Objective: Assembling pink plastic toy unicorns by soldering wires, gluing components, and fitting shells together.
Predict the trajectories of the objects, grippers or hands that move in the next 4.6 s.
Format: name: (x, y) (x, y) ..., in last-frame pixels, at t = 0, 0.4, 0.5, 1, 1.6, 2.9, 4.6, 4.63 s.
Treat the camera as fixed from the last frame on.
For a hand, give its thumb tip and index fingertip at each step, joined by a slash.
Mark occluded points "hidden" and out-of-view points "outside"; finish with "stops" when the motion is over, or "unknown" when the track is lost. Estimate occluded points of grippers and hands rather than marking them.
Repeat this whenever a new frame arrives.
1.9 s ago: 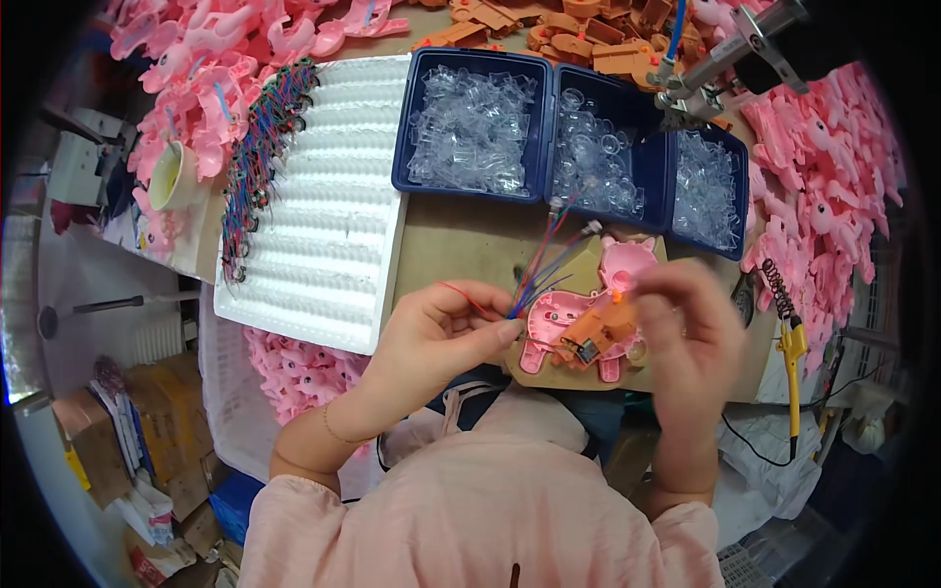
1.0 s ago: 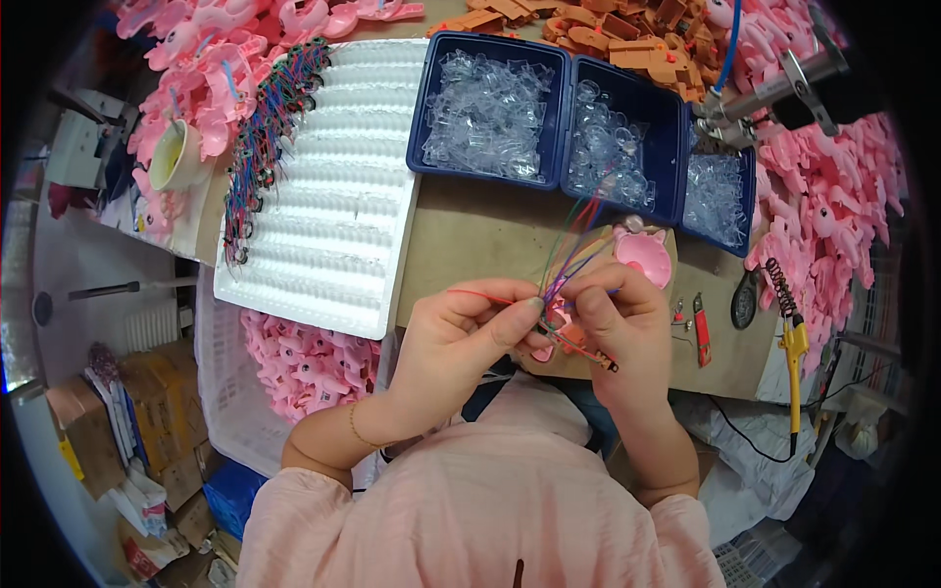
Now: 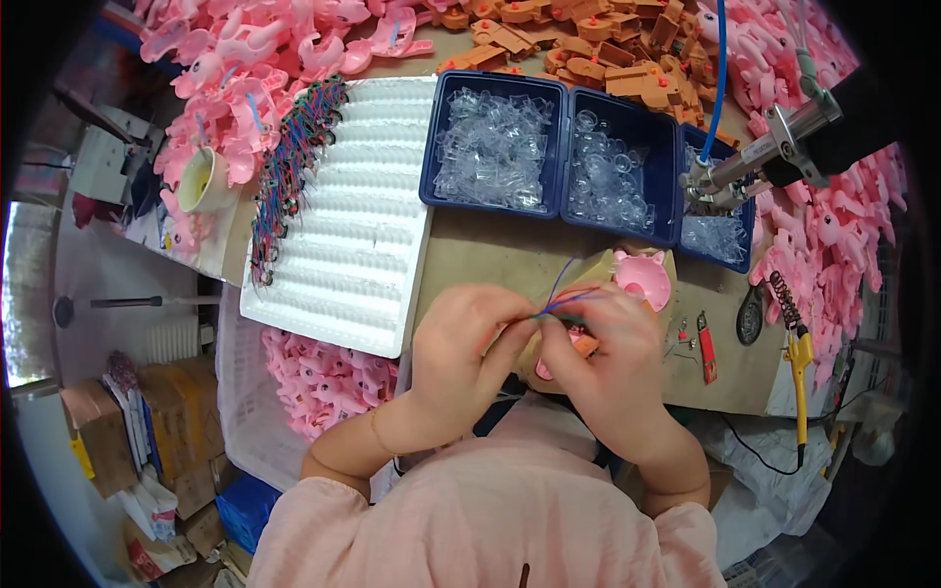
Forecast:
colored wire harness with speaker and LEDs: (547, 309) (539, 305) (545, 308) (537, 293) (533, 324) (544, 337) (544, 368) (546, 372)
yellow soldering gun: (798, 353) (798, 353) (798, 353) (798, 353) (798, 353) (798, 353) (721, 452) (717, 456)
left hand: (524, 321)/(522, 311) (532, 326)/(533, 324) (535, 331)/(535, 326) (540, 322)/(552, 297) (536, 342)/(535, 293) (527, 361)/(519, 352) (560, 374)/(559, 367) (563, 373)/(562, 366)
right hand: (554, 324)/(557, 310) (572, 320)/(578, 296) (567, 308)/(571, 287) (554, 311)/(557, 292) (554, 345)/(553, 324) (601, 325)/(592, 319) (711, 498)/(756, 456) (703, 503)/(753, 461)

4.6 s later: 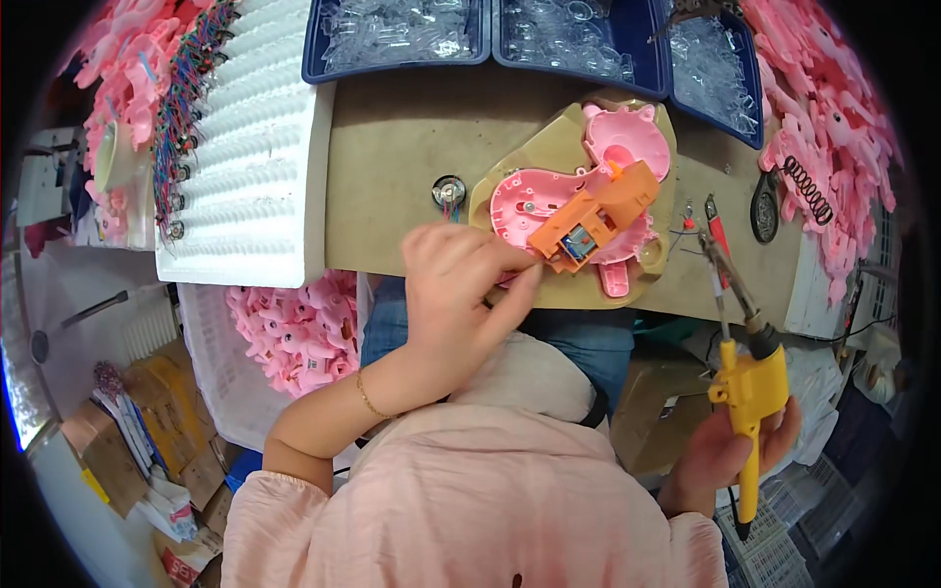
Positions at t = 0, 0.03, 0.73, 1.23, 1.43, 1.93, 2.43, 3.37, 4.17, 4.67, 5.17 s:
colored wire harness with speaker and LEDs: (507, 275) (510, 280) (525, 278) (519, 278) (519, 278) (520, 279) (519, 280) (521, 274) stops
yellow soldering gun: (751, 382) (747, 388) (688, 407) (654, 392) (645, 386) (643, 392) (667, 398) (699, 360) (696, 363) (670, 373) (692, 368)
left hand: (531, 281)/(528, 271) (535, 279)/(532, 270) (544, 275)/(537, 272) (544, 268)/(537, 268) (543, 271)/(539, 267) (546, 268)/(539, 268) (545, 270)/(538, 270) (553, 254)/(551, 254) (554, 257)/(554, 252) stops
right hand: (744, 448)/(793, 390) (735, 456)/(790, 397) (657, 482)/(732, 434) (626, 457)/(684, 411) (620, 448)/(667, 414) (616, 438)/(658, 417) (653, 456)/(662, 388) (661, 444)/(728, 383) (652, 441)/(722, 392) (662, 431)/(644, 366) (648, 442)/(717, 406)

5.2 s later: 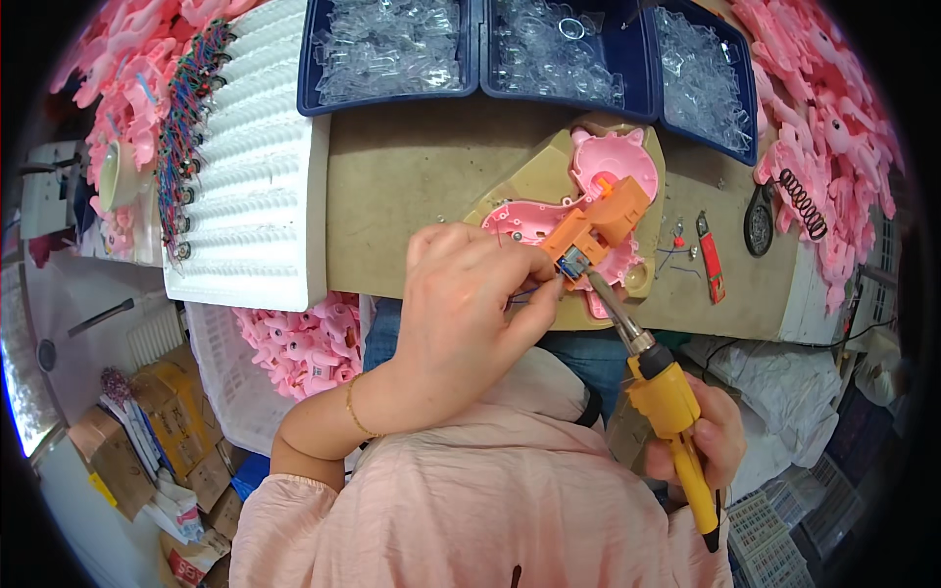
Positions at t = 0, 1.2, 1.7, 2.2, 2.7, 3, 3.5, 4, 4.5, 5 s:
colored wire harness with speaker and LEDs: (515, 300) (543, 276) (509, 301) (500, 302) (501, 301) (499, 300) (502, 299) (529, 298) (520, 279) (552, 267)
orange plastic gearbox: (594, 231) (594, 231) (594, 231) (594, 231) (594, 231) (594, 231) (594, 231) (601, 236) (569, 235) (571, 215)
yellow soldering gun: (663, 398) (715, 402) (672, 402) (666, 396) (659, 404) (651, 401) (680, 390) (761, 355) (759, 335) (710, 370)
left hand: (538, 289)/(535, 280) (528, 295)/(540, 278) (539, 297)/(535, 288) (543, 295)/(533, 290) (543, 291)/(536, 286) (541, 289)/(532, 286) (543, 294)/(536, 289) (519, 242)/(512, 164) (542, 220)/(544, 202) (576, 266)/(571, 264)
right hand: (630, 457)/(694, 428) (680, 470)/(750, 416) (636, 465)/(699, 408) (657, 452)/(689, 380) (636, 451)/(665, 393) (620, 447)/(664, 406) (646, 468)/(709, 411) (749, 395)/(773, 359) (748, 382)/(775, 343) (679, 444)/(737, 385)

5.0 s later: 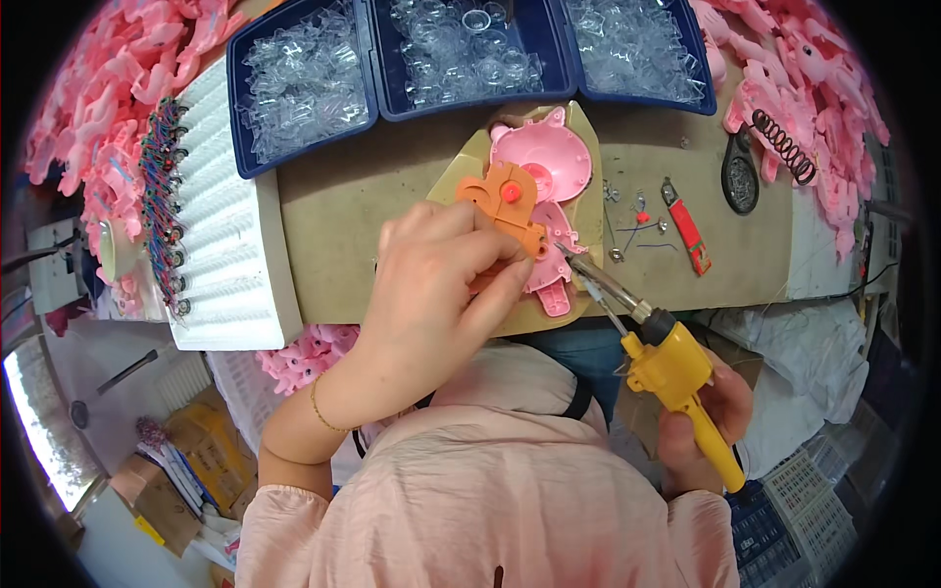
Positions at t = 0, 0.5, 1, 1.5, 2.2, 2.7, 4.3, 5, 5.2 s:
colored wire harness with speaker and LEDs: (485, 276) (485, 276) (487, 274) (482, 276) hidden hidden (421, 206) (439, 203) (391, 193)
orange plastic gearbox: (500, 218) (498, 217) (498, 216) (493, 218) (476, 224) (505, 232) (504, 304) (517, 296) (550, 268)
yellow soldering gun: (668, 365) (651, 354) (644, 358) (638, 361) (827, 320) (817, 226) stops
left hand: (510, 270)/(504, 269) (510, 272)/(500, 274) (514, 270)/(503, 271) (512, 271)/(498, 274) (494, 279)/(483, 278) (474, 286)/(467, 267) (429, 285)/(418, 271) (428, 323)/(443, 271) (431, 315)/(431, 267)
right hand: (659, 439)/(720, 370) (639, 415)/(671, 356) (634, 425)/(690, 375) (624, 425)/(685, 374) (815, 340)/(834, 310) (701, 235)/(693, 219) (472, 295)/(453, 269) (479, 277)/(474, 260) (437, 242)/(412, 203)

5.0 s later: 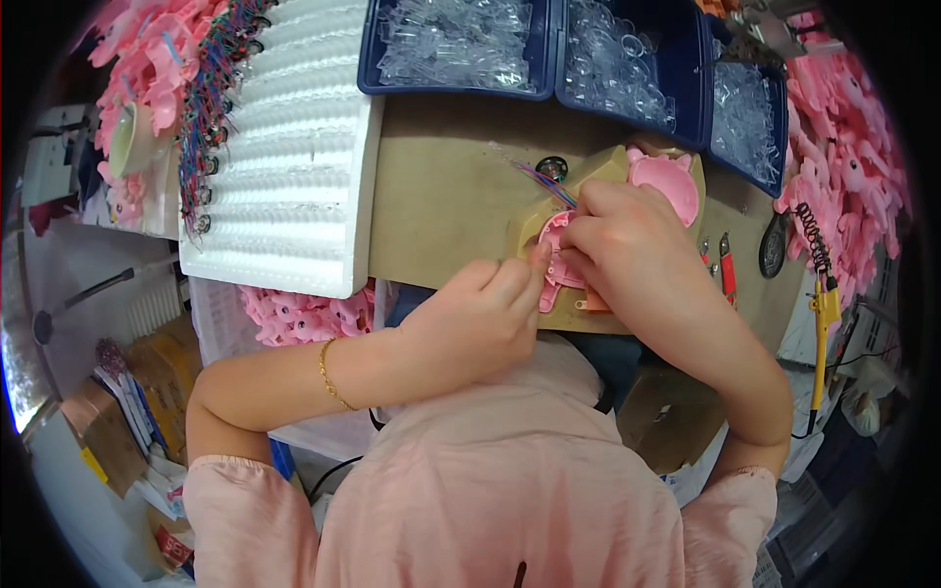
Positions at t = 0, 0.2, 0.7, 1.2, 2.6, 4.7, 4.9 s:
colored wire harness with speaker and LEDs: (559, 193) (525, 168) (546, 183) (633, 199) (620, 219) (573, 194) (573, 194)
orange plastic gearbox: (594, 297) (627, 279) (627, 279) (627, 279) (627, 279) (606, 263) (602, 262)
left hand: (505, 304)/(538, 257) (507, 296)/(533, 250) (505, 299)/(531, 249) (599, 233)/(597, 178) (595, 234)/(611, 208) (522, 290)/(544, 252) (520, 301)/(549, 271)
right hand: (585, 273)/(590, 256) (557, 229)/(547, 185) (561, 223)/(556, 173) (658, 203)/(655, 183) (638, 287)/(645, 274) (631, 300)/(619, 232) (629, 305)/(617, 227)

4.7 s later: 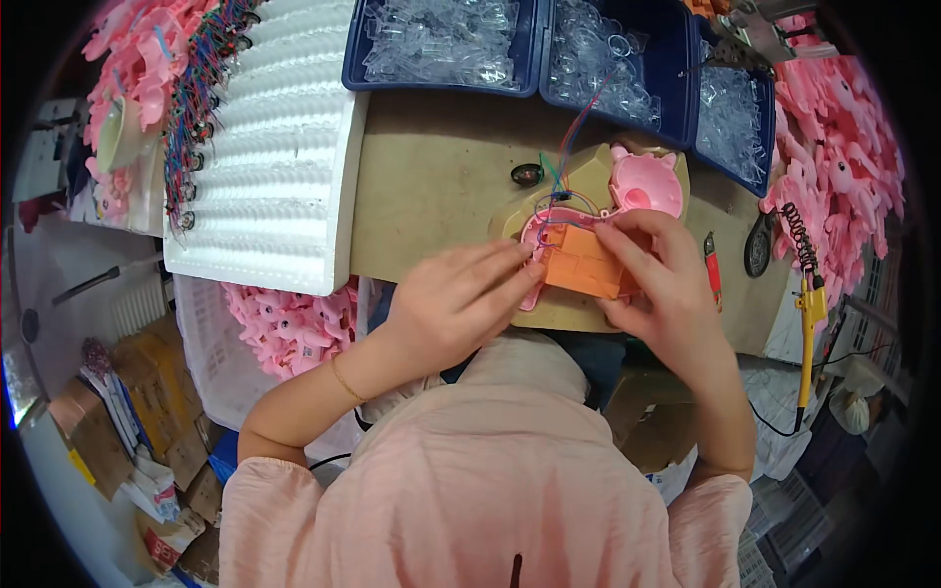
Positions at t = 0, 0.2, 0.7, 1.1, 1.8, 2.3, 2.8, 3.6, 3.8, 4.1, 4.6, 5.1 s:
colored wire harness with speaker and LEDs: (557, 191) (557, 191) (557, 191) (557, 191) (608, 215) (607, 224) (599, 212) (608, 217) (606, 215) (594, 251) (626, 289) (585, 247)
left hand: (507, 289)/(529, 251) (504, 300)/(534, 269) (578, 291)/(606, 248) (544, 237)/(531, 208) (570, 224)/(562, 214) (571, 237)/(564, 219) (575, 235)/(572, 215) (579, 231)/(572, 222) (581, 239)/(570, 231) (549, 301)/(580, 269) (585, 302)/(613, 261) (552, 290)/(572, 263)
right hand: (615, 300)/(605, 232) (613, 305)/(602, 227) (624, 298)/(651, 251) (644, 265)/(647, 239) (648, 248)/(646, 242) (633, 212)/(641, 180) (636, 224)/(631, 199) (653, 257)/(657, 242) (589, 310)/(589, 292) (617, 312)/(626, 287) (668, 323)/(650, 315) (654, 302)/(656, 293)

